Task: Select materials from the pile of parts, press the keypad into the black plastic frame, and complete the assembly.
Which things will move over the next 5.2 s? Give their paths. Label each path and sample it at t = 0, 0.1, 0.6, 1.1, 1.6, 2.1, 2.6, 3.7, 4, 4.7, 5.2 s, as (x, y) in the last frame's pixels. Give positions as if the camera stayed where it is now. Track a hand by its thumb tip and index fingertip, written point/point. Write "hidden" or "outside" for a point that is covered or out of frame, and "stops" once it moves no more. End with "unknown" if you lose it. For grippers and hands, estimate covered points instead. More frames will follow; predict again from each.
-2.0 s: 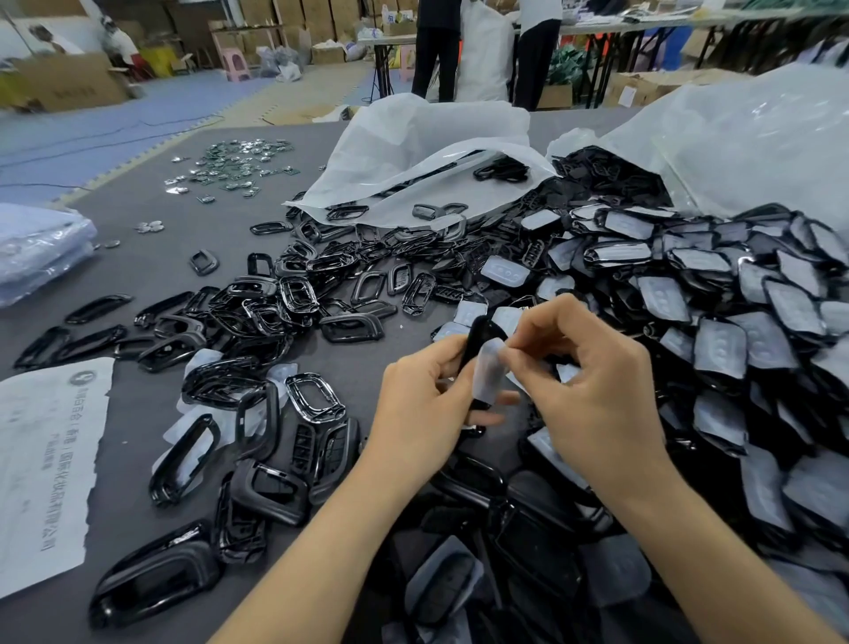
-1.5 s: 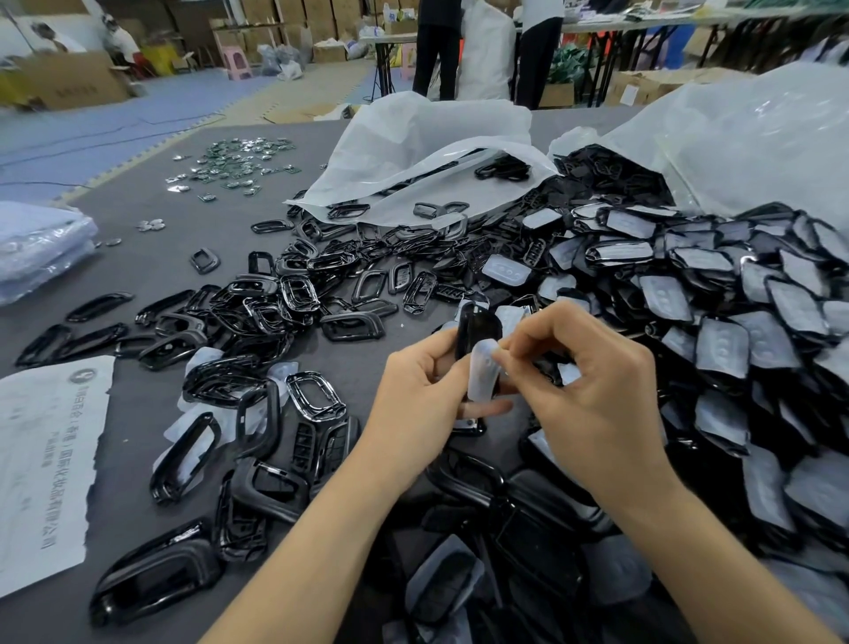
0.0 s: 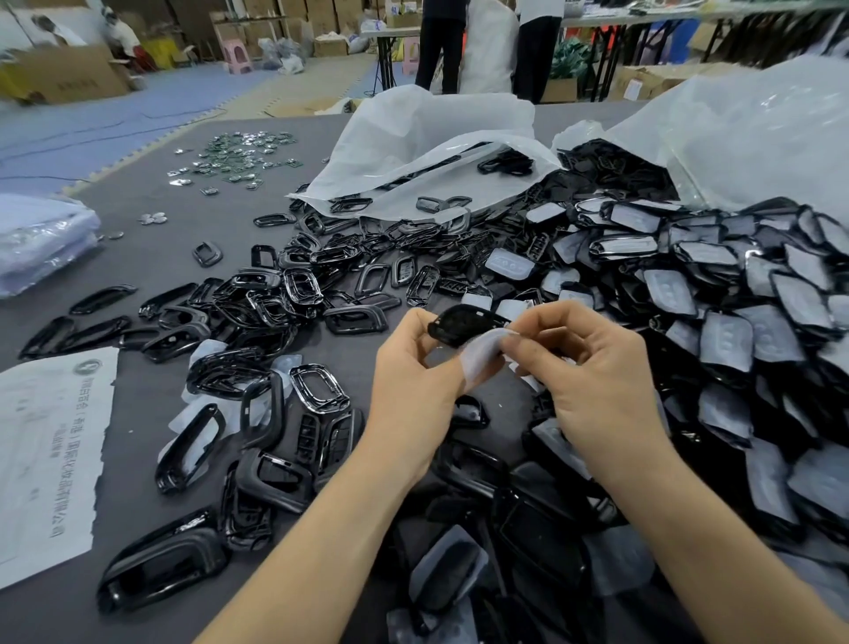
black key fob shell: (467, 327) (472, 332) (480, 344) (515, 335) (520, 350) (520, 354) (506, 348) (520, 332) (523, 340) (515, 347) (503, 342)
translucent gray keypad cover: (483, 353) (488, 355) (497, 354) (505, 351) (515, 352) (518, 357) (504, 352) hidden hidden hidden (518, 356)
left hand: (508, 342)/(476, 340) (511, 341)/(480, 343) (512, 350)/(486, 347) (516, 349)/(518, 325) (502, 364)/(526, 334) (499, 348)/(520, 339) (487, 342)/(510, 321) (502, 351)/(505, 336) (508, 357)/(497, 338) (496, 362)/(516, 338) (494, 350)/(505, 339)
right hand: (496, 341)/(511, 337) (498, 338)/(513, 336) (499, 336)/(512, 335) (514, 331)/(542, 307) (523, 338)/(523, 314) (525, 344)/(527, 326) (523, 327)/(515, 324) (550, 305)/(541, 321) (548, 306)/(542, 324) (527, 340)/(520, 346) (533, 311)/(526, 343)

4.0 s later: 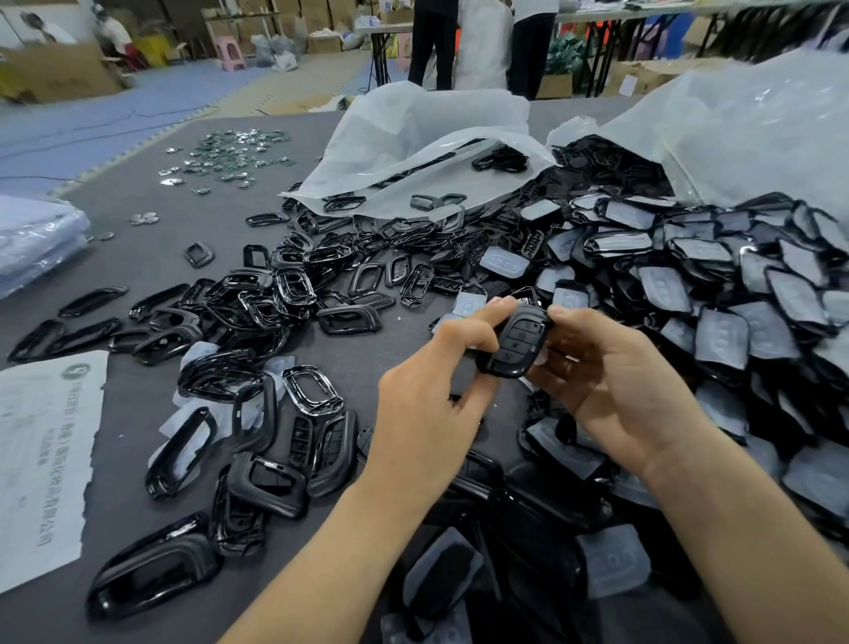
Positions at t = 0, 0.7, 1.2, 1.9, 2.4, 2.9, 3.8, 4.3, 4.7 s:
black key fob shell: (516, 340) (509, 347) (497, 342) (484, 338) (503, 346) (498, 355) (508, 371) (496, 376) (501, 372)
translucent gray keypad cover: hidden hidden (512, 356) (530, 380) (548, 381) (548, 391) (538, 401) (538, 407) (539, 400)
left hand: (501, 357)/(490, 338) (490, 362)/(509, 338) (488, 350)/(499, 339) (482, 346)/(488, 346) (496, 370)/(513, 345) (478, 333)/(500, 340) (503, 353)/(517, 347) (490, 372)/(514, 338) (501, 374)/(511, 319)
right hand: (541, 305)/(536, 323) (520, 340)/(514, 346) (526, 310)/(519, 343) (503, 341)/(514, 344) (534, 321)/(533, 319) (507, 333)/(509, 332) (498, 342)/(519, 330) (494, 352)/(496, 345) (497, 346)/(504, 348)

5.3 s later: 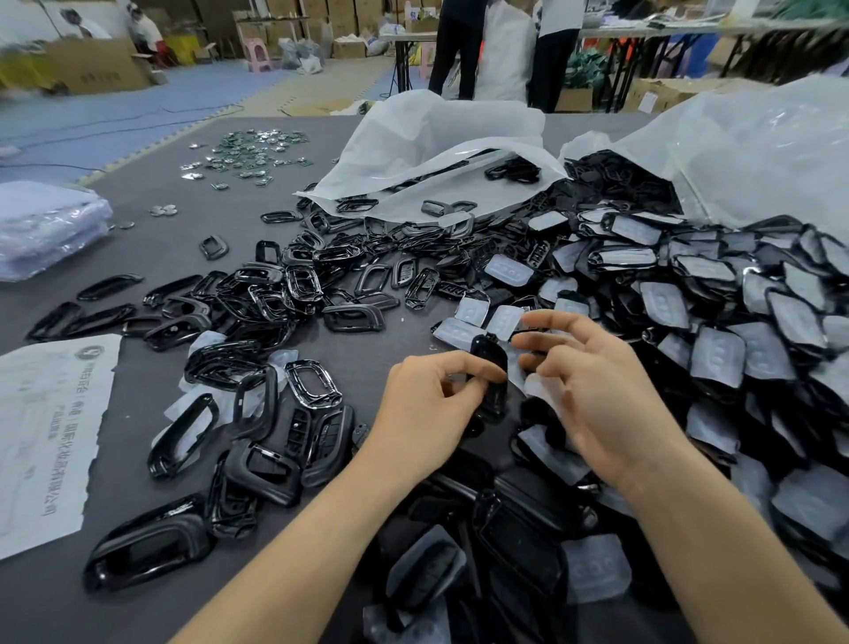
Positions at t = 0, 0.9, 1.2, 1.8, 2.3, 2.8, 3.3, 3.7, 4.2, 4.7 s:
black key fob shell: (490, 374) (481, 360) (482, 359) (486, 350) (492, 362) (496, 371) (501, 378) (499, 381) (497, 378) (497, 370)
translucent gray keypad cover: (544, 390) (510, 362) (508, 360) (493, 371) (499, 365) (502, 373) (503, 378) (500, 378) (499, 375) (497, 368)
left hand: (485, 374)/(514, 379) (495, 358)/(501, 370) (473, 367)/(498, 364) (487, 359)/(466, 341) (504, 363)/(484, 342) (480, 365)/(489, 325) (499, 366)/(499, 332) (487, 365)/(501, 327) (490, 367)/(503, 311) (496, 365)/(510, 317)
right hand: (537, 372)/(519, 325) (510, 346)/(517, 327) (513, 341)/(515, 327) (497, 352)/(497, 349) (501, 348)/(518, 331) (509, 364)/(509, 349) (505, 367)/(509, 357) (510, 364)/(509, 353) (509, 352)/(512, 348) (509, 346)/(512, 330)

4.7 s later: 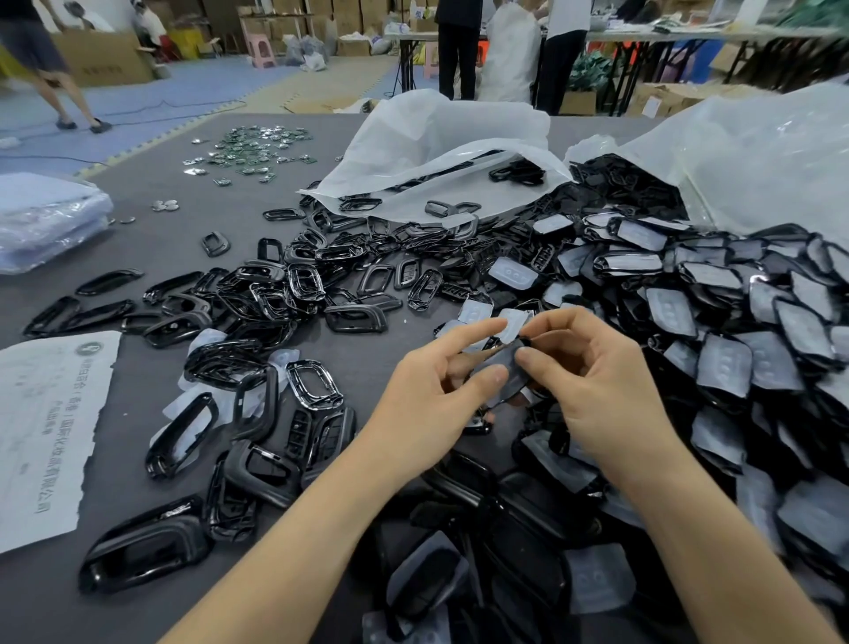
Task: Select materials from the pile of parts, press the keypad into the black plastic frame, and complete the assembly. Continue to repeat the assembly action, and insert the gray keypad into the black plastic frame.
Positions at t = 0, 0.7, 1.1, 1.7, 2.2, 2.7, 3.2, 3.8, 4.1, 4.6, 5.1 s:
black key fob shell: (501, 374) (499, 376) (501, 371) (506, 364) (508, 351) (512, 350) (537, 379) (768, 344) (761, 372) stops
translucent gray keypad cover: (501, 373) (500, 376) (502, 371) (508, 363) (520, 368) (531, 372) (542, 377) (769, 342) (761, 370) stops
glossy black fob shell: (475, 425) (475, 425) (475, 425) (475, 425) (475, 425) (475, 425) (472, 421) (470, 417) (461, 398) (469, 377) (485, 402)
left hand: (500, 370)/(515, 321) (486, 363)/(506, 357) (487, 347)/(505, 359) (531, 388)/(526, 327) (492, 347)/(514, 344) (485, 343)/(518, 351) (523, 410)/(546, 370) (480, 406)/(452, 391) (463, 401)/(451, 402) (472, 372)/(496, 366) (336, 375)/(326, 356)
right hand: (514, 350)/(518, 334) (513, 345)/(507, 360) (519, 338)/(512, 357) (529, 336)/(526, 341) (539, 332)/(529, 346) (541, 331)/(554, 356) (548, 344)/(549, 337) (813, 309)/(823, 318) (841, 285)/(838, 287) (499, 364)/(498, 356) (500, 377)/(503, 385)

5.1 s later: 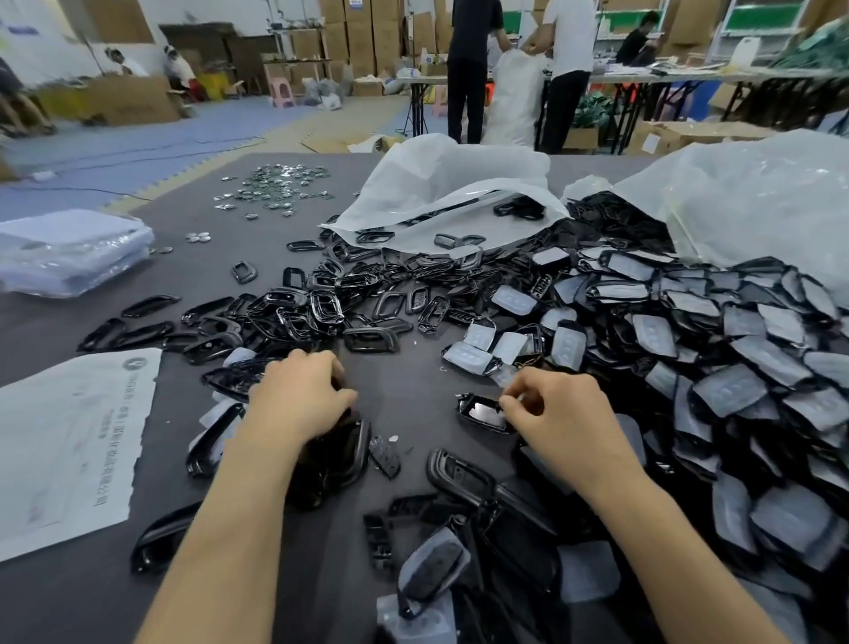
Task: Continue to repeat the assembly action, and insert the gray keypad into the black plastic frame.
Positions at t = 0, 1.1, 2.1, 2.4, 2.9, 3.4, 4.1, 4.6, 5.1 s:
glossy black plastic frame: hidden (398, 361) (452, 362) (457, 360) (467, 365) (461, 364) (451, 356) stops
black button keypad: (385, 457) (421, 453) (483, 375) (491, 369) (490, 373) (496, 368) (494, 347) (492, 348) (503, 337)
left hand: (352, 390)/(344, 373) (393, 339)/(410, 328) (435, 350)/(459, 327) (444, 354)/(467, 331) (455, 376)/(480, 347) (462, 374)/(475, 356) (445, 354)/(446, 365) stops
right hand: (500, 393)/(503, 400) (413, 442)/(394, 406) (483, 376)/(486, 366) (488, 372)/(489, 357) (489, 367)/(490, 360) (495, 364)/(499, 354) (489, 354)/(506, 356) (494, 360)/(503, 357) (509, 351)/(532, 346)

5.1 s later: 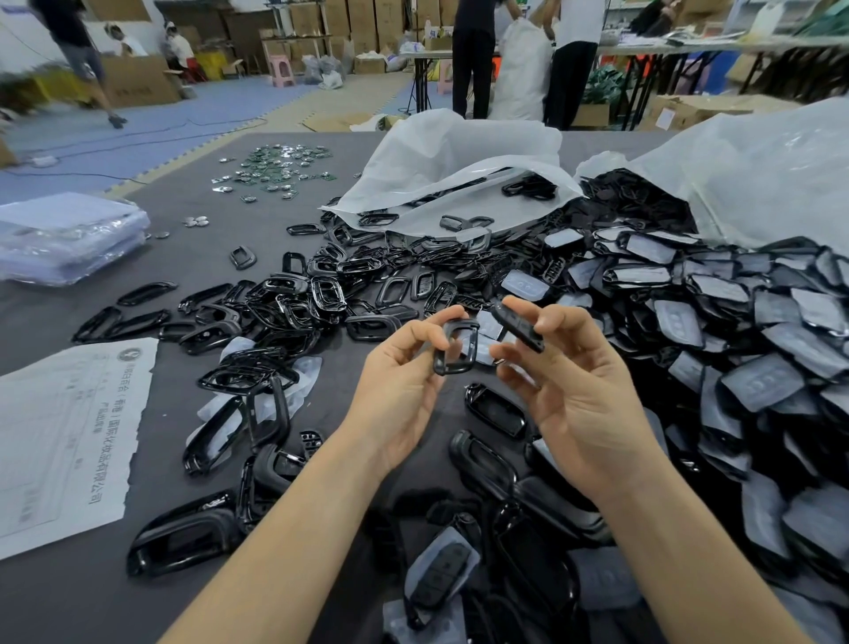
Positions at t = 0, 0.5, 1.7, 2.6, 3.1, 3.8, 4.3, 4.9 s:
glossy black plastic frame: (458, 347) (449, 331) (509, 366) (517, 369) (487, 365) (465, 366) (450, 366) (449, 362)
black button keypad: (516, 325) (506, 354) (516, 363) (520, 366) (489, 361) (465, 361) (450, 362) (449, 358)
left hand: (449, 349)/(448, 355) (451, 341)/(462, 333) (501, 386)/(522, 366) (504, 383)/(528, 364) (485, 372)/(497, 355) unknown
right hand: (525, 343)/(551, 337) (507, 357)/(506, 351) (516, 355)/(524, 362) (529, 345)/(545, 344) (514, 349)/(511, 360) (325, 336)/(311, 342) unknown

